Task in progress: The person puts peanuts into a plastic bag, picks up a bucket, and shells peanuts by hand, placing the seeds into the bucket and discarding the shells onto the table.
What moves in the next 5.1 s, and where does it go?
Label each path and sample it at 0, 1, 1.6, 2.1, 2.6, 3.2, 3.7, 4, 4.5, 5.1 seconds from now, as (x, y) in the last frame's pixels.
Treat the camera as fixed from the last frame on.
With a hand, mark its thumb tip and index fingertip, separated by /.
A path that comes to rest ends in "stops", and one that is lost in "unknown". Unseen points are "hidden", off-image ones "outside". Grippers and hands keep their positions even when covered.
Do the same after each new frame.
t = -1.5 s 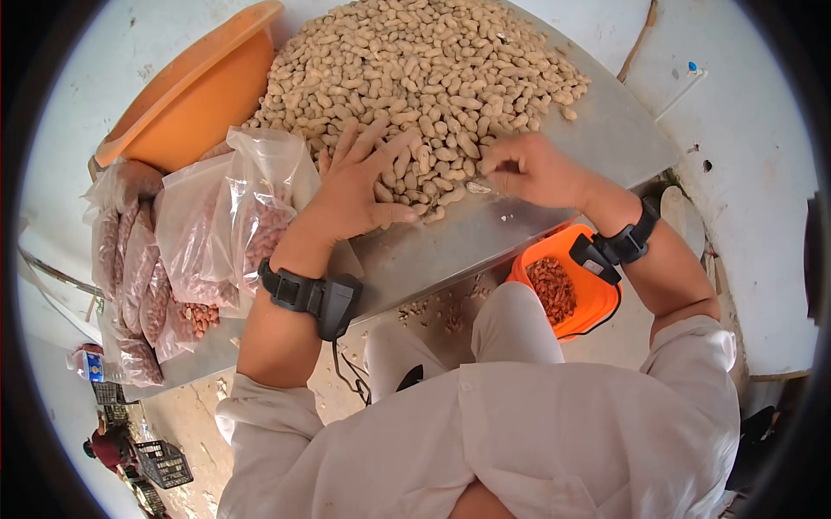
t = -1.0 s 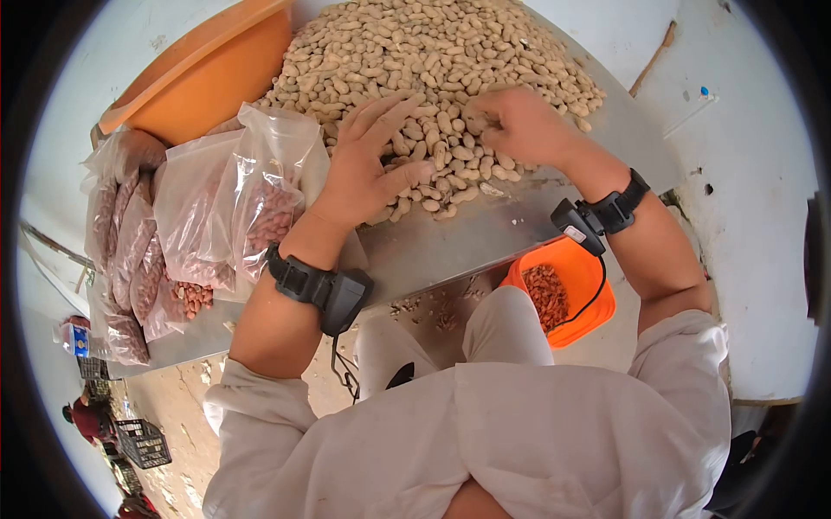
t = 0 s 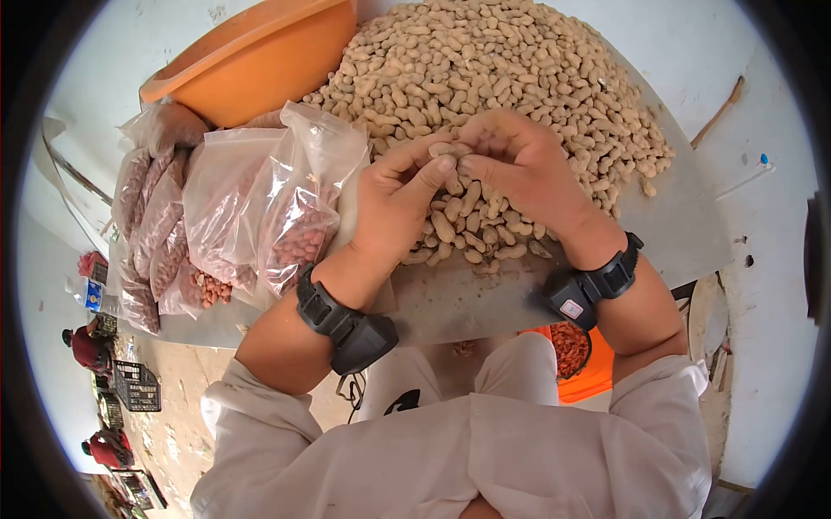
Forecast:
peanut pod: (449, 152) (451, 140) (464, 141) (451, 137) (389, 157) (401, 160) (404, 168) (407, 173) (412, 171) (425, 176)
peanut pod: hidden hidden hidden hidden (455, 190) (465, 140) (446, 147) (445, 150) (453, 145) (472, 135)
handful of red peanut kernels: hidden hidden (459, 148) (489, 179) hidden hidden hidden hidden hidden (486, 172)
left hand: (450, 159)/(452, 138) (445, 149)/(456, 152) (451, 162)/(454, 134) (442, 156)/(439, 134) (370, 145)/(381, 128) (439, 157)/(436, 140) (445, 158)/(446, 137) (444, 158)/(447, 150) (444, 157)/(449, 156) (456, 159)/(457, 140)
right hand: (471, 159)/(466, 150) (462, 155)/(456, 177) (487, 126)/(465, 146) (484, 128)/(464, 146) (471, 207)/(458, 190) (470, 147)/(475, 148) (460, 155)/(448, 154) (460, 162)/(451, 154) (466, 150)/(462, 176) (482, 140)/(474, 151)

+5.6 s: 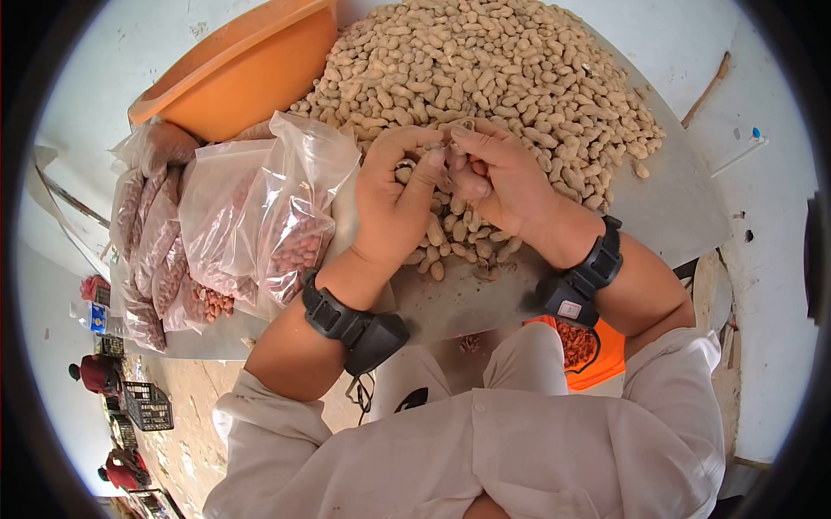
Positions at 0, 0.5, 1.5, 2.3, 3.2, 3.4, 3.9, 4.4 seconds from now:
peanut pod: (404, 173) (402, 168) (363, 174) hidden hidden hidden hidden hidden
peanut pod: (448, 138) (433, 147) (385, 135) hidden hidden hidden hidden hidden
peanut pod: hidden hidden (432, 231) (437, 134) (436, 147) (437, 152) (426, 145) (432, 143)
handful of red peanut kernels: (476, 166) hidden hidden (475, 166) (474, 176) (473, 183) hidden hidden
left hand: (433, 151)/(431, 137) (449, 160)/(441, 134) (358, 131)/(381, 125) (418, 145)/(432, 140) (431, 157)/(434, 135) (433, 162)/(437, 139) (425, 149)/(430, 147) (427, 149)/(433, 156)
right hand: (461, 130)/(454, 141) (458, 125)/(447, 137) (451, 232)/(433, 223) (463, 138)/(447, 121) (453, 140)/(436, 149) (453, 140)/(440, 157) (438, 158)/(432, 149) (443, 153)/(444, 167)

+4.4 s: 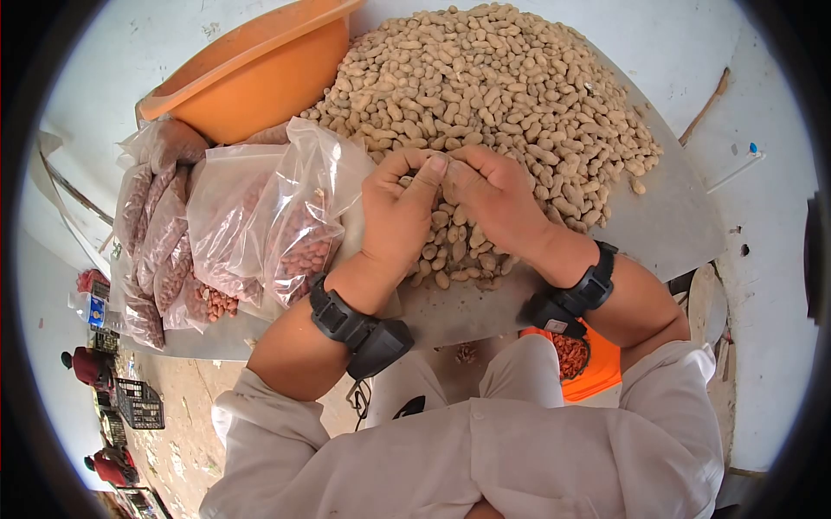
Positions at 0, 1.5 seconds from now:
peanut pod: (443, 157) (430, 170)
left hand: (439, 163)/(444, 169) (419, 166)/(426, 156)
right hand: (453, 167)/(454, 180) (454, 157)/(446, 146)

